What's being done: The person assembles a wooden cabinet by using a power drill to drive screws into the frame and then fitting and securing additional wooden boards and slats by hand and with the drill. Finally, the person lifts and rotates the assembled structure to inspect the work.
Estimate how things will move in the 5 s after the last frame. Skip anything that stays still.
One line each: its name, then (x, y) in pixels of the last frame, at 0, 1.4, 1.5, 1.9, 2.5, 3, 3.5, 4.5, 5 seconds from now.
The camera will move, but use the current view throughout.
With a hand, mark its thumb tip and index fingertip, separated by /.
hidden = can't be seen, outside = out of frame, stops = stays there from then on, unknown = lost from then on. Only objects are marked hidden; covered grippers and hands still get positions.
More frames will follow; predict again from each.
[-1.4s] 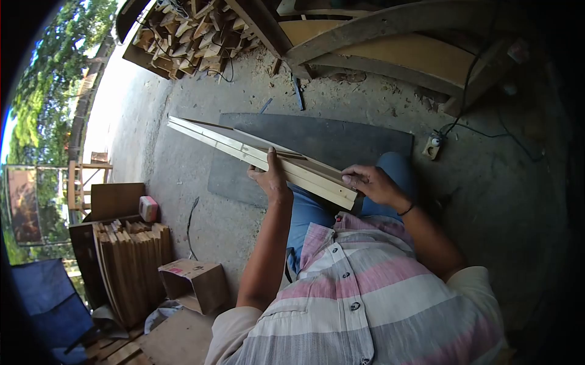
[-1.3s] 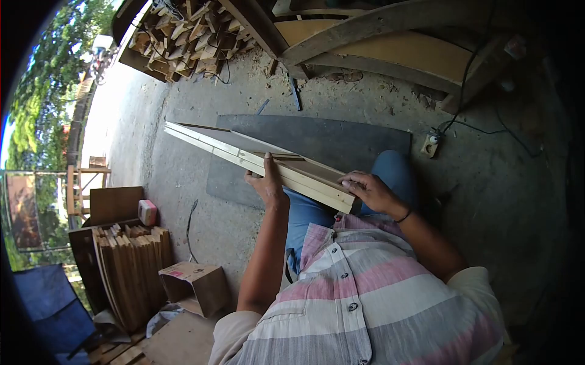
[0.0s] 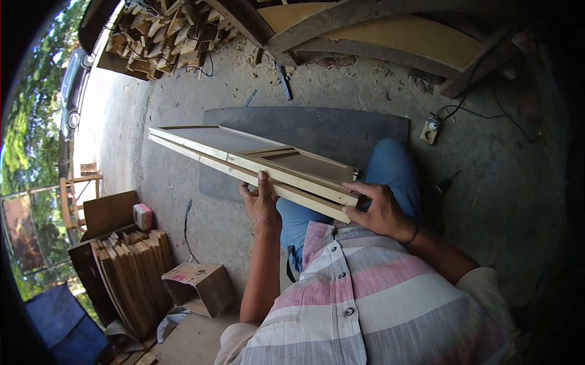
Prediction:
hinged wooden frame with plywood panels: (254, 162) (217, 164) (215, 166) (215, 152) (204, 139) (203, 145) (246, 118) (227, 128) (229, 128)
left hand: (259, 173)/(252, 175) (210, 233)/(202, 228) (204, 240)/(197, 235) (222, 202)/(192, 178) (257, 131)/(258, 120) (258, 131)/(258, 118) (254, 137)/(259, 123) (252, 138)/(255, 117) (252, 137)/(254, 124)
right hand: (347, 210)/(346, 185) (354, 142)/(364, 131) (355, 146)/(365, 135) (356, 150)/(365, 138) (360, 143)/(365, 132) (358, 153)/(367, 143) (363, 164)/(367, 149) (360, 182)/(364, 163) (357, 179)/(361, 161)

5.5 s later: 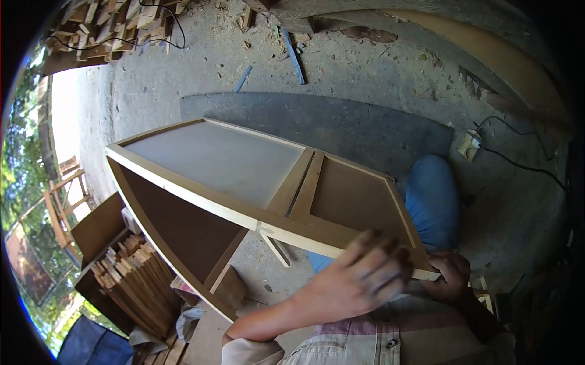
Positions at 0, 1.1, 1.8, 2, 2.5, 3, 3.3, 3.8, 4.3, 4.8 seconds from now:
hinged wooden frame with plywood panels: (239, 201) (223, 188) (229, 190) (233, 194) (237, 198) (278, 212) (298, 227) (316, 241) (254, 289) (252, 288)
left hand: (384, 278)/(399, 264) (289, 223)/(297, 209) (291, 224)/(298, 210) (336, 251)/(346, 236) (398, 266)/(403, 252) (406, 266)/(412, 252) (411, 273)/(422, 258) (413, 271)/(425, 257) (418, 280)/(429, 269) (420, 276)/(423, 265)
right hand: (420, 276)/(429, 260) (423, 274)/(432, 258) (423, 272)/(433, 257) (421, 274)/(431, 260) (420, 273)/(430, 260) (423, 273)/(435, 260) (424, 277)/(435, 264) (452, 273)/(458, 259) unknown

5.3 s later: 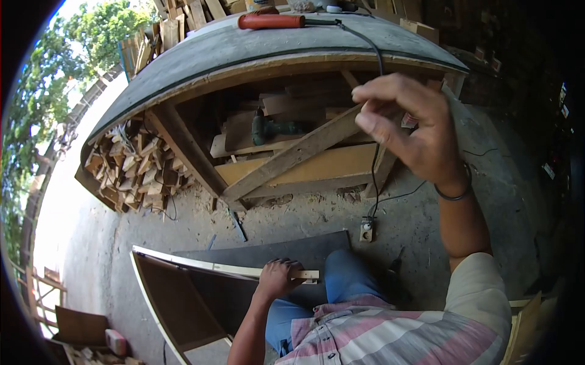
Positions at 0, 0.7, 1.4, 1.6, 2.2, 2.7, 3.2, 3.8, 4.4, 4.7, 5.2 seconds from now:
hinged wooden frame with plywood panels: (201, 272) (176, 268) (195, 276) (194, 276) (195, 276) (197, 274) (197, 273) (197, 274) (190, 269) (182, 267) (193, 264)
teal cordless drill with orange bit: (267, 128) (257, 128) (335, 247) (343, 262) (323, 261) (308, 254) (321, 254) (315, 261) (253, 162) (260, 124) (281, 124)
right hand: (363, 118)/(360, 98) (268, 131)/(265, 118) (338, 264)/(339, 253) (346, 279)/(347, 267) (331, 279)/(328, 263) (323, 271)/(310, 251) (336, 266)/(327, 248) (331, 271)/(324, 254) (273, 179)/(258, 161) (274, 126)/(267, 118) (274, 154)/(271, 137)

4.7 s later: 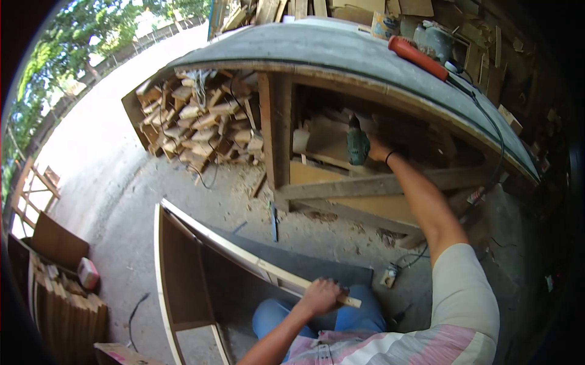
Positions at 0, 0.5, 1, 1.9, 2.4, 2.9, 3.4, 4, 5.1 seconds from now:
hinged wooden frame with plywood panels: (219, 248) (242, 254) (271, 269) (308, 271) (318, 277) (319, 274) (300, 267) (263, 269) (248, 274)
teal cordless drill with orange bit: (357, 143) (368, 150) stops
small cardboard box of screws: hidden hidden hidden hidden (423, 285) (400, 294) stops
right hand: (369, 151)/(365, 140) (371, 181)/(374, 163) (543, 200)/(539, 198) (550, 180)/(556, 184) (421, 297)/(423, 297) (396, 295)/(395, 296) (394, 293)/(392, 294) (402, 287)/(404, 284) (359, 305)/(356, 301)

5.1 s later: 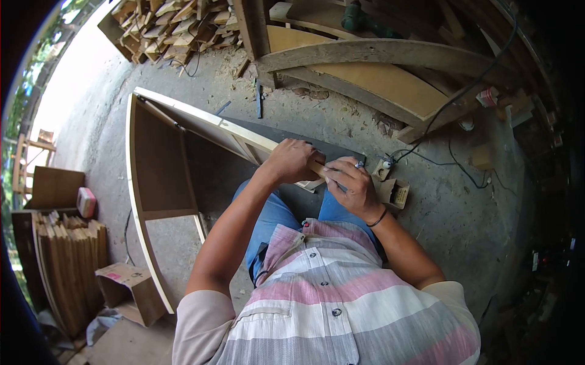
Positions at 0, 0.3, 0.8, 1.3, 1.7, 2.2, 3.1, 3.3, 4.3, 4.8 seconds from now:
hinged wooden frame with plywood panels: (201, 132) (225, 129) (262, 122) (252, 114) (241, 115) (226, 119) (218, 124) (217, 124) (203, 124) (196, 123)
teal cordless drill with long driver bit: hidden hidden (379, 232) (400, 246) (424, 206) (427, 189) (416, 173) (410, 171) (373, 152) (485, 95)
left hand: (315, 178)/(317, 164) (317, 177)/(319, 165) (318, 175)/(324, 164) (316, 175)/(322, 165) (315, 172)/(319, 163) (312, 170)/(316, 160) (312, 166)/(312, 163) (312, 166)/(312, 164) (311, 173)/(314, 163) (315, 175)/(317, 163)
right hand: (334, 177)/(329, 170) (399, 193)/(399, 187) (382, 235)/(384, 229) (396, 251)/(402, 244) (422, 203)/(427, 177) (413, 187)/(404, 162) (410, 179)/(404, 158) (406, 172)/(405, 155) (387, 163)/(398, 133) (498, 125)/(493, 84)

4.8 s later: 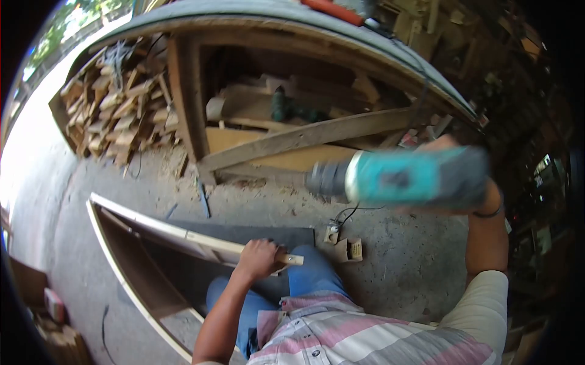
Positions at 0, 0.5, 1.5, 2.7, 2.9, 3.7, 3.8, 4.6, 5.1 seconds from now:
hinged wooden frame with plywood panels: (165, 237) (165, 237) (171, 241) (173, 241) (170, 238) (245, 244) (248, 242) (250, 237) (220, 244)
teal cordless drill with long driver bit: (407, 179) (507, 90) (371, 223) (371, 208) (382, 213) (373, 283) (375, 279) (380, 271) (375, 266)
right hand: (420, 193)/(412, 167) (502, 68)/(504, 63) (360, 248)/(361, 240) (356, 229)/(353, 221) (367, 232)/(366, 226) (367, 289)/(363, 292) (361, 290)/(359, 294) (377, 271)/(376, 273) (362, 274)/(362, 273)

